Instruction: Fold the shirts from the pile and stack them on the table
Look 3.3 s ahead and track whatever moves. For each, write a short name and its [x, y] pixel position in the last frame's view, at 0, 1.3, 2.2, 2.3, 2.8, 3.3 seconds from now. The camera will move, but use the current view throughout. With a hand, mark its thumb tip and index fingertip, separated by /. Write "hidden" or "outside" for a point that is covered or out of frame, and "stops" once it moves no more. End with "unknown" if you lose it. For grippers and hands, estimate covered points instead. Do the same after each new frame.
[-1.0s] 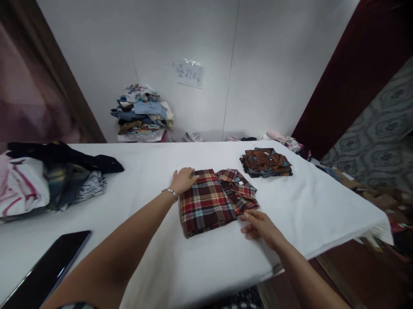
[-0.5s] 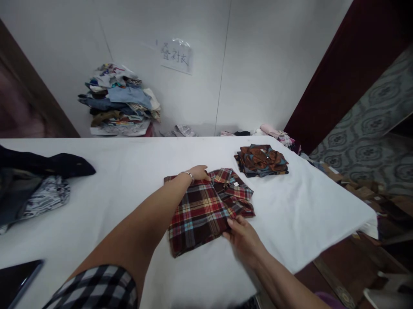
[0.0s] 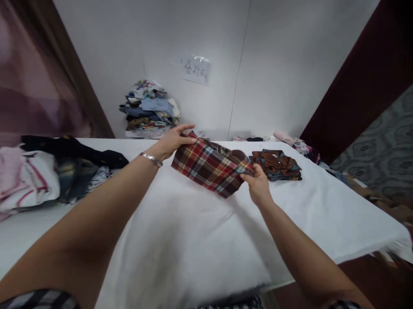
red plaid shirt: [212, 167] [200, 214] [201, 216] [200, 215] [203, 217] [198, 214]
left hand: [197, 143]/[196, 129] [172, 210]/[169, 204] [168, 240]/[165, 223] [164, 236]/[164, 225] [171, 223]/[169, 208] [193, 220]/[185, 204]
right hand: [241, 176]/[245, 166] [228, 208]/[226, 198] [214, 195]/[213, 185] [216, 194]/[214, 186] [219, 199]/[218, 187] [195, 220]/[195, 199]

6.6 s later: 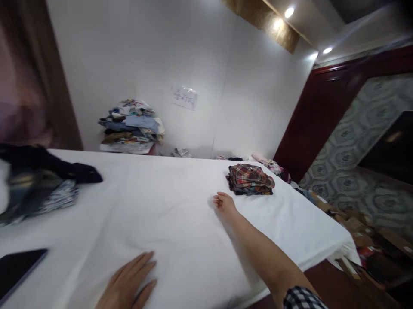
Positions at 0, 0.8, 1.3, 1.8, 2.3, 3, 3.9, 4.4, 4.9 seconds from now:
white shirt: outside outside outside outside [142, 182] [169, 220] [179, 216] [183, 224] [183, 227]
right hand: [217, 196]/[219, 194] [156, 252]/[151, 247] [157, 254]/[151, 246] [157, 254]/[150, 244] [176, 213]/[177, 205] [201, 198]/[193, 199] [225, 196]/[227, 187] [221, 186]/[221, 178] [211, 179]/[206, 171]

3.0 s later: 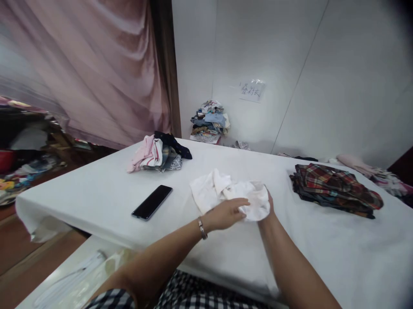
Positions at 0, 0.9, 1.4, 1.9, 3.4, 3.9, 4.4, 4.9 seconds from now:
white shirt: [231, 194] [238, 194] [240, 200] [241, 201] [298, 149] [232, 196] [237, 197] [233, 196]
left hand: [244, 212]/[251, 204] [191, 196]/[191, 203] [213, 189]/[213, 180] [249, 182]/[247, 184] [252, 120]/[251, 133] [192, 174]/[196, 180] [204, 208]/[209, 201] [202, 207]/[197, 212]
right hand: [260, 185]/[252, 184] [287, 192]/[290, 182] [284, 179]/[284, 171] [274, 168]/[269, 160] [364, 95]/[359, 98] [242, 153]/[242, 151] [265, 241]/[260, 226] [262, 216]/[265, 224]

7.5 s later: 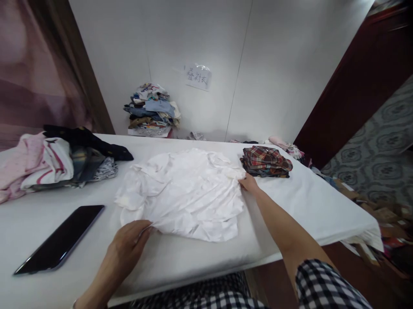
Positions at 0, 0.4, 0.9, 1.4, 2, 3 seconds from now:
white shirt: [187, 194] [188, 194] [189, 194] [193, 195] [197, 200] [195, 180]
left hand: [150, 229]/[152, 226] [154, 228]/[152, 226] [154, 227]/[154, 225] [153, 233]/[159, 230] [156, 249]/[171, 238] [162, 175]/[162, 182]
right hand: [239, 179]/[240, 175] [250, 166]/[252, 164] [245, 212]/[232, 201] [257, 192]/[250, 189] [259, 211]/[252, 201] unknown

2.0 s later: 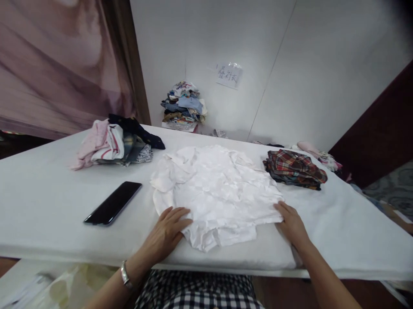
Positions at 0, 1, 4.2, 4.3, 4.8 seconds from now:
white shirt: [216, 194] [216, 174] [210, 176] [213, 175] [211, 180]
left hand: [179, 229]/[192, 223] [188, 165]/[187, 171] unknown

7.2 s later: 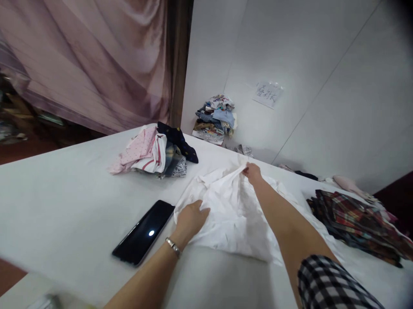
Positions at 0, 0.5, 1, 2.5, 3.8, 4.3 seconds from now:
white shirt: [237, 210] [247, 209] [243, 207] [254, 215] [253, 230] [253, 230]
left hand: [206, 209]/[202, 208] [203, 211]/[205, 207] [205, 208]/[205, 206] [216, 237]/[223, 224] [224, 202]/[218, 194] [231, 172]/[229, 172]
right hand: [244, 159]/[242, 160] [309, 246]/[311, 249] [291, 241]/[299, 226] [316, 277]/[302, 256] [315, 268]/[301, 245] [290, 261]/[281, 240]

